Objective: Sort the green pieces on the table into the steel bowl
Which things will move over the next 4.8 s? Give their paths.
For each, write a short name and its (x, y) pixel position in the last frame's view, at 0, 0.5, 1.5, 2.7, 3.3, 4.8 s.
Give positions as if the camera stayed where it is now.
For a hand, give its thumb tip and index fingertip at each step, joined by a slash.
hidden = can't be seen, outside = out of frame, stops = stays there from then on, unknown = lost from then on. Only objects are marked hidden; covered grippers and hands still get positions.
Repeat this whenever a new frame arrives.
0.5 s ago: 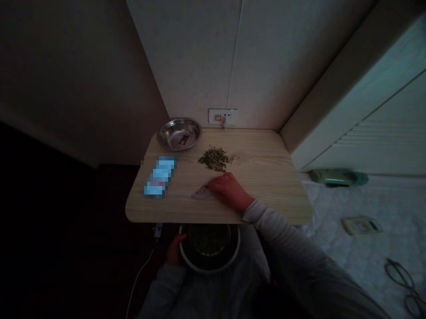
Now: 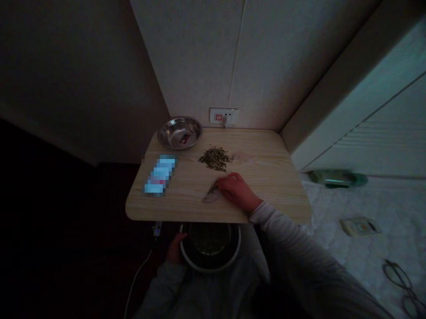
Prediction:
clear semicircular plastic scraper: (212, 194) (222, 182) (224, 194) (212, 220) (219, 187) (211, 198)
right hand: (223, 191)/(217, 191) (235, 185)/(231, 180) (235, 199)/(232, 193) (225, 222)/(220, 217) (230, 191)/(228, 185) (223, 201)/(220, 195)

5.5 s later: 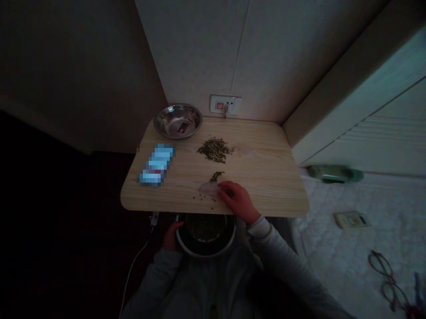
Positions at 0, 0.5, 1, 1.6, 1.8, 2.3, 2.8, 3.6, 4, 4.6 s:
clear semicircular plastic scraper: (210, 189) (206, 199) (203, 207) (193, 197) (193, 206) (226, 168) (222, 170) (211, 183) (213, 181) (212, 186)
right hand: (221, 192)/(218, 186) (219, 202)/(215, 196) (217, 208)/(213, 202) (205, 199)/(202, 193) (205, 206)/(200, 201) (235, 175)/(234, 169) (233, 176)/(230, 169) (223, 186)/(219, 179) stops

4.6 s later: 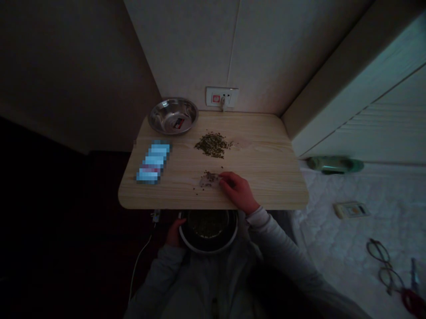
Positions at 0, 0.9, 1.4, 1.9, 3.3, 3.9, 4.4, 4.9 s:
clear semicircular plastic scraper: (210, 182) (202, 186) (199, 191) (197, 198) (219, 173) (218, 175) (215, 180) (214, 182)
right hand: (222, 183)/(218, 177) (213, 190)/(209, 183) (211, 194)/(207, 188) (210, 199)/(205, 193) (230, 176)/(227, 171) (228, 178)/(226, 173) (227, 182)/(223, 177) (226, 185)/(222, 180)

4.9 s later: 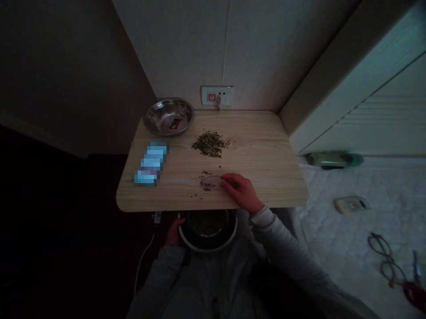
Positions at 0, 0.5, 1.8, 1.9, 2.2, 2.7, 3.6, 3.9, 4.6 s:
clear semicircular plastic scraper: (212, 183) (211, 177) (212, 197) (209, 194) (197, 189) (186, 208) (207, 164) (203, 172) (204, 173)
steel bowl nested in a white-rimmed basin: (208, 224) (207, 224) (206, 223) (204, 223) (199, 223) (194, 222) (207, 228) (206, 228) (205, 226)
left hand: (185, 219)/(186, 218) (185, 219)/(186, 218) (185, 219)/(186, 217) (184, 219)/(185, 217) (178, 219)/(179, 217) (174, 219)/(177, 216) (187, 220)/(187, 220) (184, 220)/(183, 220) (183, 219)/(185, 217)
right hand: (224, 184)/(220, 180) (224, 181)/(222, 176) (224, 203)/(222, 196) (222, 201)/(219, 194) (210, 194)/(207, 187) (200, 208)/(194, 203) (218, 167)/(215, 161) (214, 174)/(209, 168) (217, 174)/(212, 168)

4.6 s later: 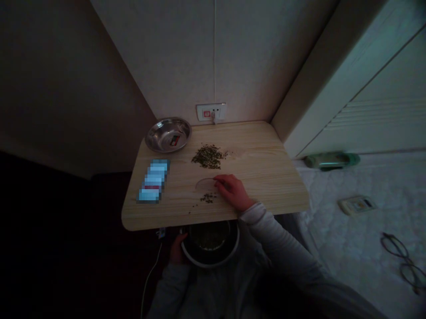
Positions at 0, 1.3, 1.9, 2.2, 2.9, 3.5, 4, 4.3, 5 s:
clear semicircular plastic scraper: (206, 185) (190, 209) (186, 209) (180, 212) (172, 211) (170, 234) (216, 191) (216, 193) (213, 200)
steel bowl nested in a white-rimmed basin: (210, 239) (200, 243) (198, 244) (194, 244) (186, 245) (183, 247) (212, 244) stops
left hand: (188, 234)/(190, 232) (175, 238)/(172, 235) (173, 235)/(174, 233) (171, 236)/(172, 233) (163, 240)/(162, 237) (162, 238)/(162, 237) (189, 233)/(189, 234) (192, 232)/(192, 234) (192, 232)/(195, 230)
right hand: (218, 185)/(213, 180) (204, 209)/(199, 203) (199, 209)/(194, 204) (193, 211)/(189, 206) (185, 212)/(182, 207) (183, 231)/(178, 226) (228, 190)/(224, 186) (226, 192)/(223, 188) (226, 199)/(222, 195)

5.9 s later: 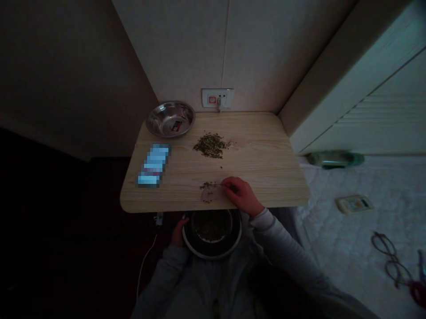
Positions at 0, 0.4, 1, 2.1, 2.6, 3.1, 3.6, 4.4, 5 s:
right hand: (225, 190)/(221, 187) (226, 191)/(221, 188) (227, 190)/(223, 188) (225, 193)/(221, 191) (227, 191)/(223, 188) (227, 190)/(224, 187) (228, 191)/(224, 190) (227, 194)/(223, 192) (226, 197)/(223, 196)

